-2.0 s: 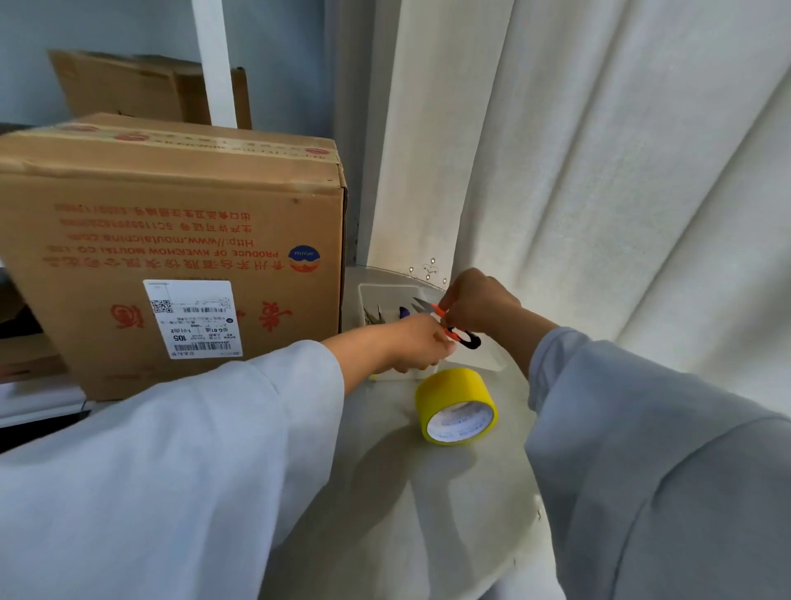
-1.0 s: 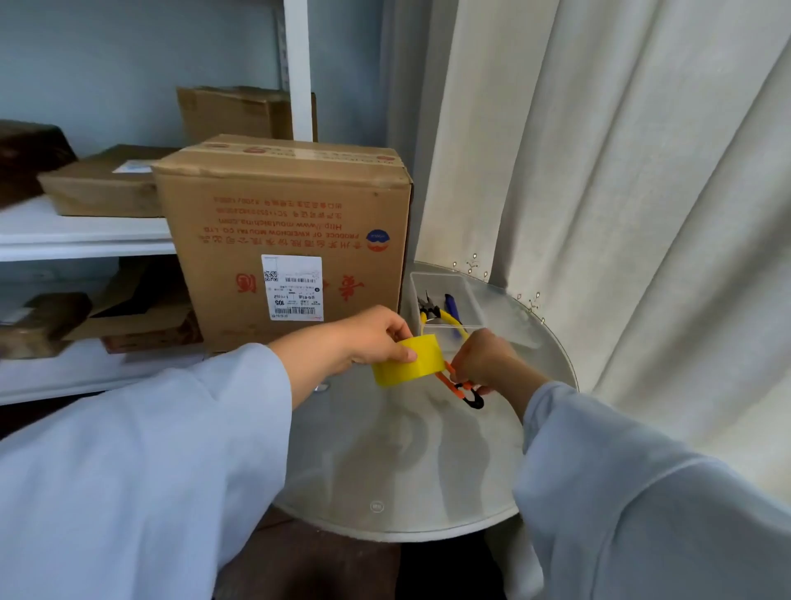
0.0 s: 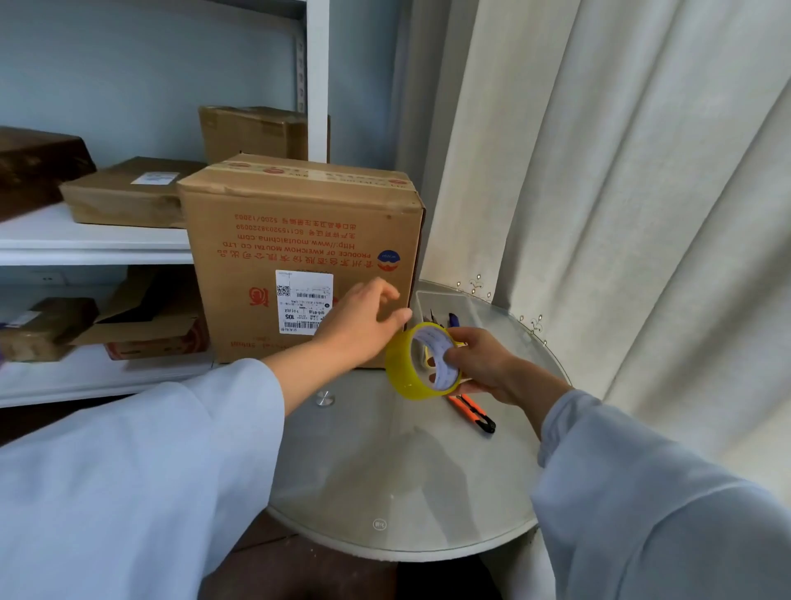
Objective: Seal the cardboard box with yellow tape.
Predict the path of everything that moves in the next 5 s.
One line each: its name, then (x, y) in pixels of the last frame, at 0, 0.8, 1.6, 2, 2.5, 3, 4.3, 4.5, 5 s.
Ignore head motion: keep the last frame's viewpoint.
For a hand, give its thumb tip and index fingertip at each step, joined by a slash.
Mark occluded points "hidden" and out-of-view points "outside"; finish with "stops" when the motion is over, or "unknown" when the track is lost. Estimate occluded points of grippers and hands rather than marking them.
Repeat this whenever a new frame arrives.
yellow tape roll: (423, 361) (400, 353) (394, 355) (392, 356) (396, 341) (397, 340) (377, 323) (387, 321) (393, 327)
left hand: (415, 308)/(399, 293) (377, 370)/(380, 348) (379, 343)/(386, 335) (384, 345)/(385, 336) (378, 326)/(384, 312) (378, 322)/(391, 305) (373, 346)/(386, 344) (374, 344)/(388, 354) (368, 337)/(379, 341)
right hand: (447, 359)/(429, 350) (419, 357)/(417, 337) (404, 333)/(387, 339) (397, 353)/(379, 342) (412, 319)/(393, 324) (412, 313)/(399, 315) (377, 329)/(365, 310) (391, 303)/(380, 308) (396, 299)/(378, 308)

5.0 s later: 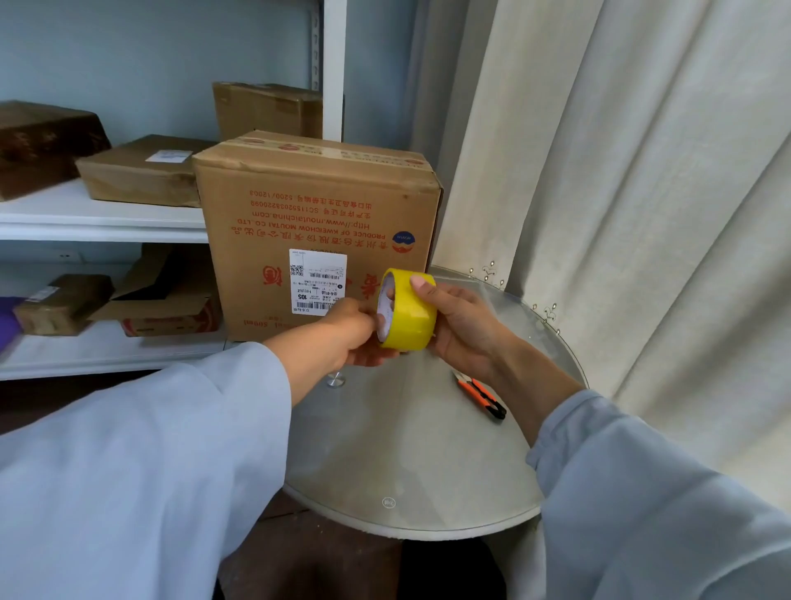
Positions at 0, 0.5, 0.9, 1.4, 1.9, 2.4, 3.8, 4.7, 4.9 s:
yellow tape roll: (407, 309) (409, 310) (408, 323) (402, 303) (416, 299) (408, 300) (410, 370) (408, 391) (407, 391)
left hand: (381, 318)/(392, 323) (395, 339)/(406, 350) (382, 300)/(385, 306) (386, 323)/(396, 326) (407, 331)/(419, 331) (395, 337)/(410, 340) (391, 347)/(417, 328) (385, 373)/(401, 343) (379, 370)/(394, 342)
right hand: (411, 280)/(393, 289) (408, 294)/(393, 289) (408, 288)/(394, 301) (412, 313)/(388, 289) (419, 278)/(415, 280) (412, 312)/(397, 290) (409, 354)/(405, 356) (400, 364)/(403, 365) (407, 364)/(408, 367)

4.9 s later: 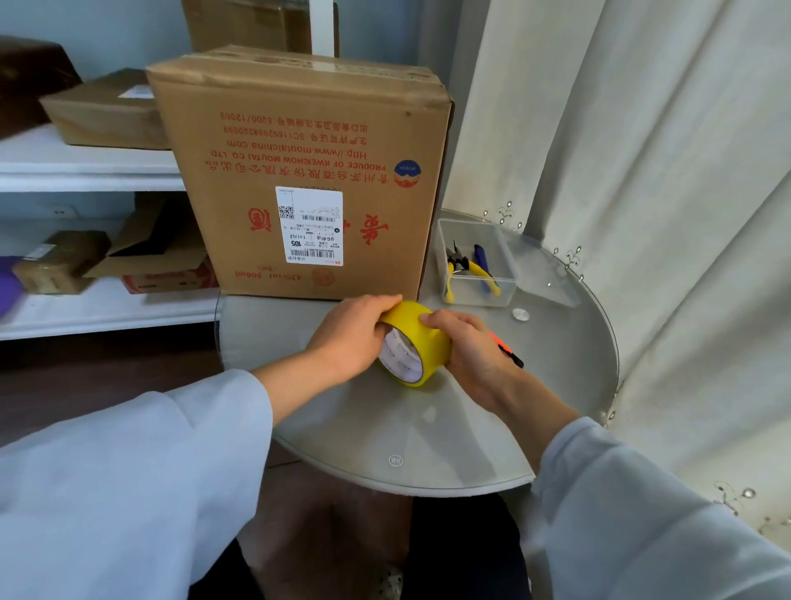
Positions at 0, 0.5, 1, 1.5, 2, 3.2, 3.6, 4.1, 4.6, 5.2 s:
yellow tape roll: (413, 344) (412, 342) (418, 343) (416, 338) (414, 331) (398, 339) (397, 313) (408, 302) (403, 283) (397, 287)
left hand: (382, 322)/(399, 291) (382, 315)/(408, 290) (398, 314)/(418, 291) (401, 307)/(424, 278) (388, 298)/(422, 267) (371, 312)/(403, 282) (370, 300)/(383, 299) (375, 263)/(411, 234) (359, 252)/(393, 220) (356, 270)/(378, 239)
right hand: (412, 314)/(415, 318) (417, 319)/(402, 325) (429, 305)/(426, 315) (431, 305)/(424, 315) (434, 313)/(420, 310) (409, 338)/(389, 321) (416, 311)/(409, 306) (407, 285)/(399, 284) (423, 277)/(418, 281) (415, 278)/(415, 284)

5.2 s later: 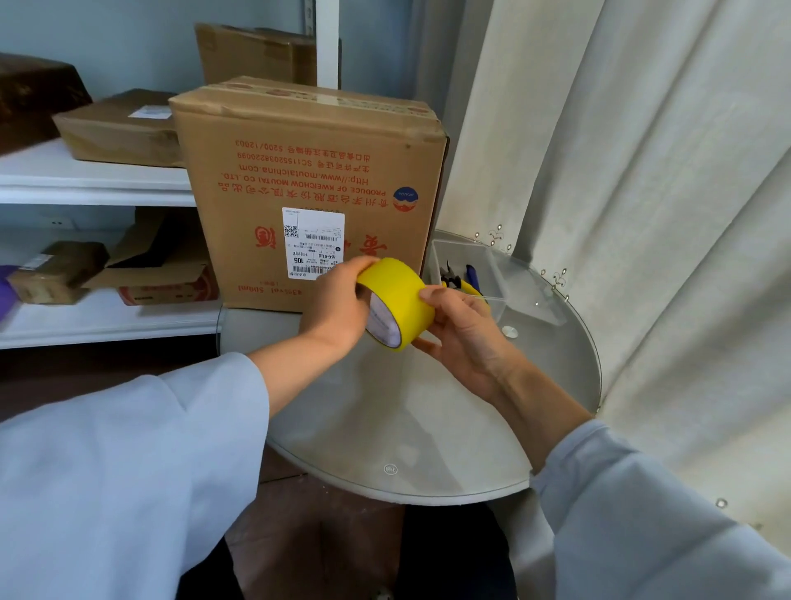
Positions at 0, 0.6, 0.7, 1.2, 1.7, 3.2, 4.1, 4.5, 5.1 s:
yellow tape roll: (395, 303) (414, 306) (412, 305) (408, 303) (437, 306) (437, 287) stops
left hand: (358, 287)/(378, 258) (414, 298)/(416, 251) (403, 299)/(405, 256) (374, 287)/(394, 267) (418, 302)/(419, 309) (432, 298)/(446, 269) (431, 289)/(438, 264) (432, 295)/(439, 269) (430, 287)/(428, 262)
right hand: (413, 295)/(414, 301) (436, 288)/(421, 295) (435, 286)/(415, 290) (411, 264)/(412, 296) (462, 263)/(459, 276) (441, 281)/(424, 270) (453, 282)/(433, 271) (454, 285)/(435, 280) (442, 283)/(423, 267)

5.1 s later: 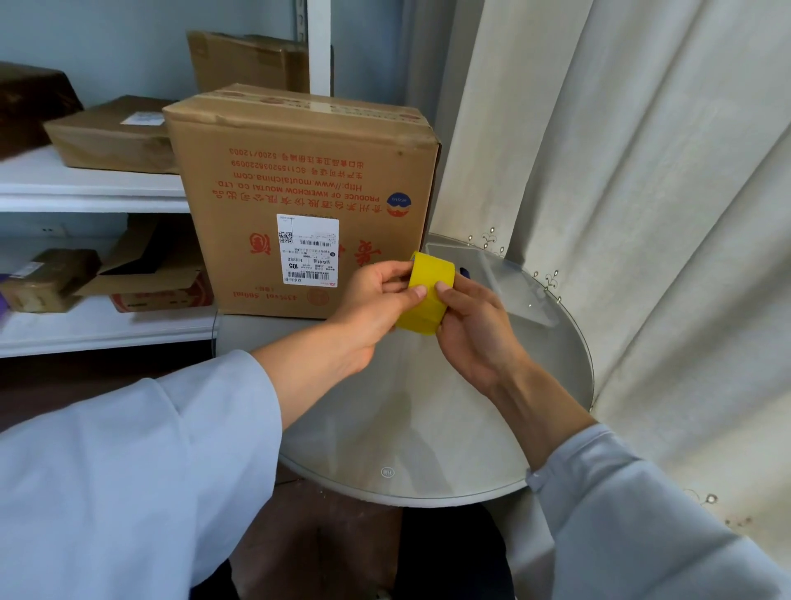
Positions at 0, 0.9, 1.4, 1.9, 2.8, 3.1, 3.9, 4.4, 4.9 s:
yellow tape roll: (426, 293) (416, 303) (431, 286) (427, 280) (390, 264) (360, 233) (353, 279) (446, 271) (453, 256)
large cardboard box with red print: (307, 204) (307, 204) (307, 204) (307, 204) (307, 204) (308, 198) (314, 229) (323, 243) (323, 243)
left hand: (423, 290)/(422, 265) (429, 270)/(423, 271) (444, 239)/(447, 243) (434, 234)/(439, 231) (422, 183)/(421, 178) (380, 160)/(384, 99) (393, 198)/(389, 147) (475, 170)/(515, 93) (477, 141)/(486, 139)
right hand: (435, 286)/(416, 271) (437, 271)/(416, 270) (422, 286)/(415, 264) (424, 270)/(443, 237) (440, 189)/(450, 180) (409, 160)/(441, 115) (422, 186)/(439, 142) (518, 102)/(483, 151) (447, 178)/(443, 192)

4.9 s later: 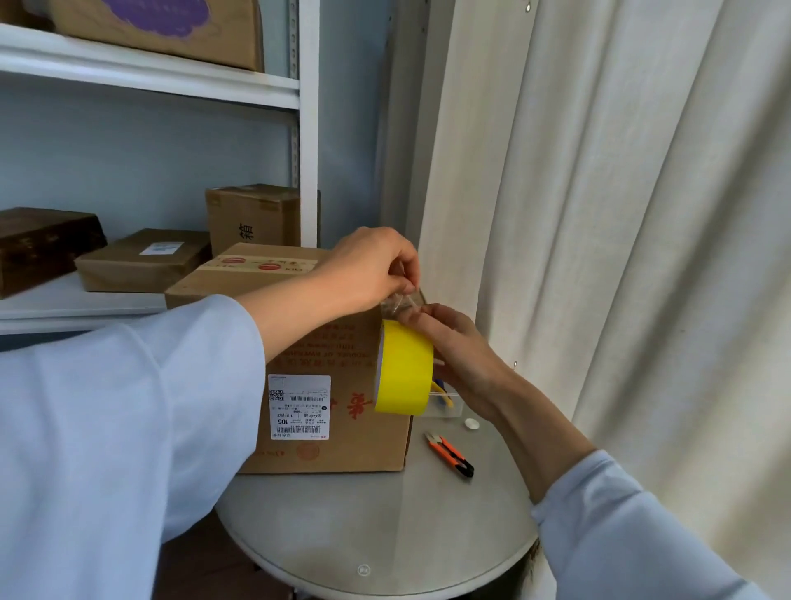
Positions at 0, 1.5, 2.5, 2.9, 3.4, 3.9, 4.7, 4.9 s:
yellow tape roll: (404, 367) (402, 337) (408, 335) (409, 335) (411, 337) (409, 337) (408, 340) (401, 338)
right hand: (394, 315)/(395, 321) (412, 301)/(412, 303) (419, 302)/(410, 299) (422, 303)/(411, 300) (421, 301)/(409, 303) (415, 301)/(407, 306) (417, 301)/(413, 311) (401, 302)/(424, 308)

